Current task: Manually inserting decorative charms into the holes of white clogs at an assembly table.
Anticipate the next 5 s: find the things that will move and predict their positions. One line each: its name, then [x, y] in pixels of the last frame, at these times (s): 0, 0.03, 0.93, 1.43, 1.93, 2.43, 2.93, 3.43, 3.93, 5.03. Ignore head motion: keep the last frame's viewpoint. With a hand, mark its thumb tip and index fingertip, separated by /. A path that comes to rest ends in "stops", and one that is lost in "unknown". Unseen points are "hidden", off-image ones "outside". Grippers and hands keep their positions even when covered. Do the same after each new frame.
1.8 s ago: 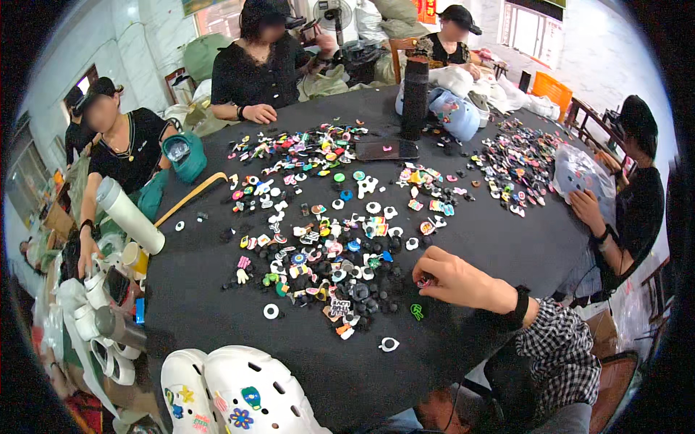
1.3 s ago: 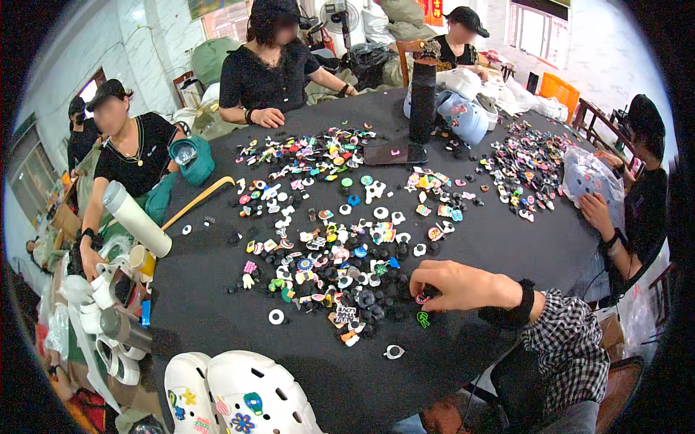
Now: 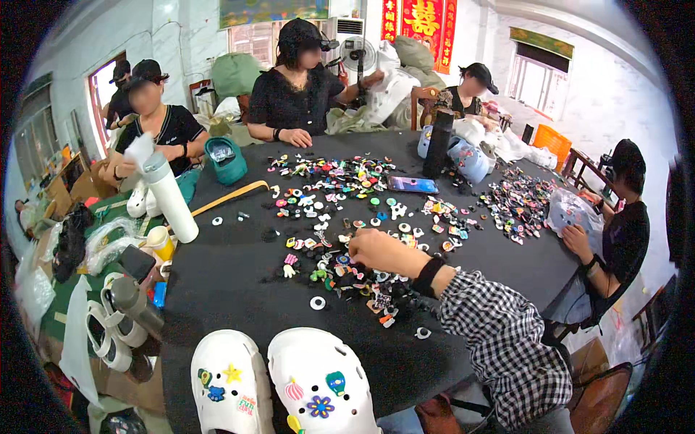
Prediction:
round light pink patterned charm: hidden hidden hidden hidden hidden hidden hidden hidden [460, 279] [449, 293]
small pink charm: [356, 263] [355, 261] [436, 290] [440, 303] [441, 316] stops
left hand: outside outside outside/[358, 427] outside/[340, 417] outside/[343, 424] outside outside outside/[340, 422] outside/[343, 432] outside/[344, 418]
right hand: [354, 256]/[354, 254] [353, 257]/[354, 254] [439, 285]/[432, 288] [445, 299]/[440, 296] [446, 307]/[441, 309] [466, 265]/[459, 265] [439, 295]/[436, 287] [446, 282]/[439, 276] [450, 284]/[448, 274] [453, 286]/[448, 284]

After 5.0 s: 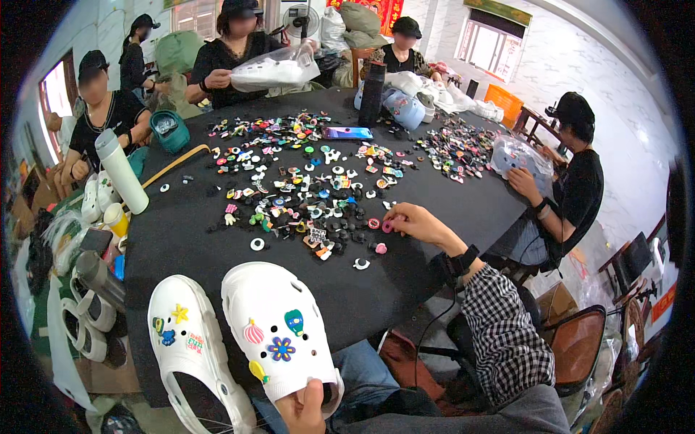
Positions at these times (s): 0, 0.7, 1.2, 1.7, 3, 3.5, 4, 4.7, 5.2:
white clog with blue flower and balloon charms: [279, 336] [292, 324] [300, 318] [290, 325] [321, 314] [322, 316] [313, 328] [306, 341] [300, 345]
pink donut charm: hidden [390, 207] [366, 297] [335, 346] [361, 320] [355, 327] [341, 344] [335, 368] [323, 369]
left hand: [314, 383]/[299, 359] [325, 372]/[319, 361] [334, 366]/[333, 360] [321, 372]/[310, 356] [346, 371]/[340, 358] [346, 371]/[339, 362] [336, 378]/[322, 361] [333, 383]/[314, 367] [318, 388]/[294, 370]
right hand: [393, 222]/[388, 222] [392, 209]/[389, 207] [367, 318]/[358, 308] [335, 359]/[332, 352] [334, 358]/[326, 276] [323, 359]/[318, 276] [325, 367]/[327, 280] [336, 384]/[330, 294] [315, 385]/[323, 299]

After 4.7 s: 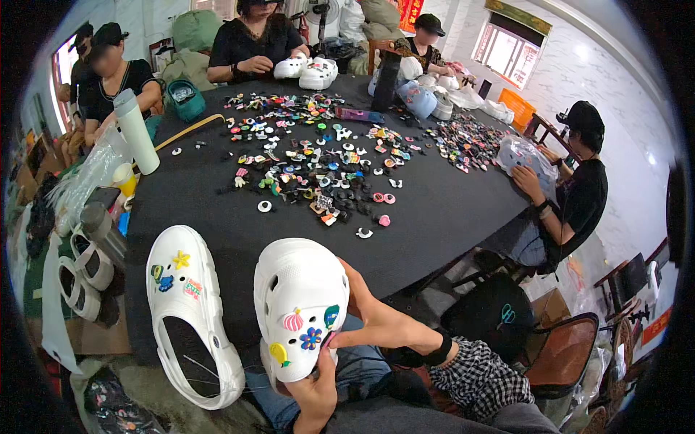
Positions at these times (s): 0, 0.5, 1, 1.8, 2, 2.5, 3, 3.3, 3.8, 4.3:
white clog with blue flower and balloon charms: [302, 311] [287, 316] [284, 313] [276, 299] [282, 255] [299, 246] [305, 250] [305, 252] [307, 256] [273, 269]
pink donut charm: [328, 341] [308, 341] [302, 338] [306, 314] [309, 259] [328, 235] [329, 240] [330, 239] [331, 237] [317, 241]
round light pink patterned charm: [390, 199] [390, 199] [390, 199] [390, 199] [390, 199] [390, 199] [396, 194] [402, 209] [390, 216] [378, 221]
left hand: [326, 351]/[308, 332] [310, 357]/[287, 336] [317, 369]/[296, 348] [332, 381]/[299, 336] [328, 334]/[280, 281] [332, 314]/[290, 261] [330, 317]/[288, 269] unknown
right hand: [330, 349]/[332, 258] [308, 349]/[324, 261] [302, 344]/[315, 258] [307, 317]/[315, 236] [314, 259]/[325, 196] [395, 191]/[388, 182] [400, 196]/[398, 194] [410, 208]/[403, 202] [399, 216]/[386, 208] [390, 217]/[377, 223]

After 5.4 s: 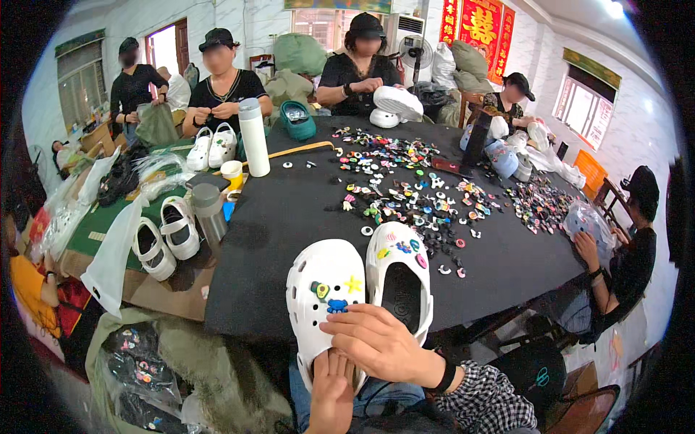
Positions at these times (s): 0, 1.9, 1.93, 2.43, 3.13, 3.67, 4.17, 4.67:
white clog with yellow star and avocado charms: [328, 309] [323, 317] [321, 317] [323, 317] [316, 322] stops
round light pink patterned charm: hidden [326, 334] [323, 334] [322, 333] [338, 330] stops
left hand: [346, 374]/[333, 336] [347, 346]/[346, 330] [347, 346]/[347, 332] [349, 347]/[343, 330] [335, 354]/[336, 341] [332, 356]/[329, 341] [331, 361]/[333, 349] [330, 362]/[339, 352]
right hand: [344, 350]/[337, 339] [352, 338]/[349, 328] [351, 337]/[349, 327] [351, 335]/[349, 324] [333, 326]/[288, 290] [331, 323]/[291, 295] stops

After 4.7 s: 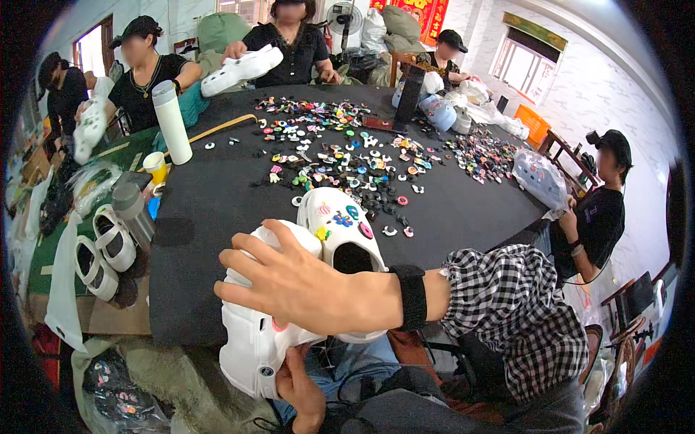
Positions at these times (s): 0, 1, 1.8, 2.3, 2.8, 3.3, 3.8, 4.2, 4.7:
white clog with blue flower and balloon charms: [341, 239] [341, 239] [341, 239] [341, 239] [341, 239] [341, 239] [336, 257] [338, 253] [320, 263]
white clog with yellow star and avocado charms: [267, 315] [229, 324] [223, 312] [230, 273] [239, 266] [230, 284] [227, 285] [231, 287] [246, 286]
pink donut charm: [366, 230] [366, 230] [366, 230] [366, 230] [366, 230] [366, 230] [354, 227] [356, 228] [335, 242]
round light pink patterned charm: [279, 323] [216, 313] [213, 302] [199, 293] [209, 258] [205, 262] [200, 267] [202, 272] [231, 276]
left hand: [289, 351]/[296, 338] [229, 347]/[235, 316] [270, 309]/[290, 302] [203, 337]/[211, 329] [225, 327]/[229, 285] [227, 373]/[221, 349] [265, 366]/[247, 343] [280, 365]/[262, 354] [301, 368]/[296, 362]
right hand: [272, 313]/[226, 289] [190, 224]/[191, 212] [248, 282]/[232, 260] [273, 375]/[264, 351] [306, 334]/[271, 314] [310, 336]/[274, 316] [354, 343]/[337, 305] [325, 342]/[310, 299] [325, 361]/[309, 354]

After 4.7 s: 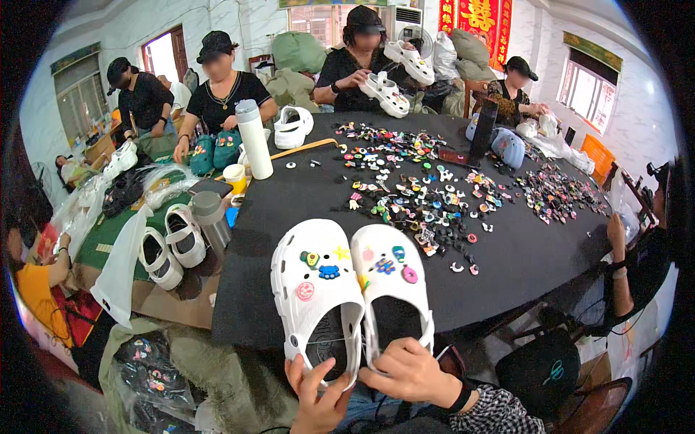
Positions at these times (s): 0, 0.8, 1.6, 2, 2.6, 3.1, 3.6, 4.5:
white clog with blue flower and balloon charms: [392, 291] [357, 288] [349, 297] [334, 301] [188, 293] [192, 294] [185, 246] [175, 251]
white clog with yellow star and avocado charms: [318, 302] [290, 306] [283, 310] [279, 311] [139, 309] [158, 309] [155, 266] [152, 274]
pink donut charm: [409, 275] [370, 259] [367, 276] [346, 278] [180, 254] [190, 272] [183, 224] [178, 226]
round light pink patterned charm: [305, 291] [266, 300] [270, 298] [278, 285] [124, 299] [153, 307] hidden hidden
black clogs in a clear plastic bag: [147, 369] [147, 369] [147, 369] [147, 369] [147, 369] [147, 369] [147, 369] [158, 391]
left hand: [351, 383]/[349, 377] [336, 383]/[326, 377] [363, 388]/[316, 384] [376, 385]/[353, 373] [252, 396]/[234, 384] [216, 336]/[201, 326] [194, 288]/[182, 276] [144, 404]/[141, 401]
right hand: [376, 380]/[363, 372] [344, 379]/[370, 368] [359, 345]/[356, 354] [340, 408]/[334, 409] [145, 415]/[149, 403] [165, 371]/[169, 363] [214, 318]/[199, 303] [223, 328]/[222, 323]

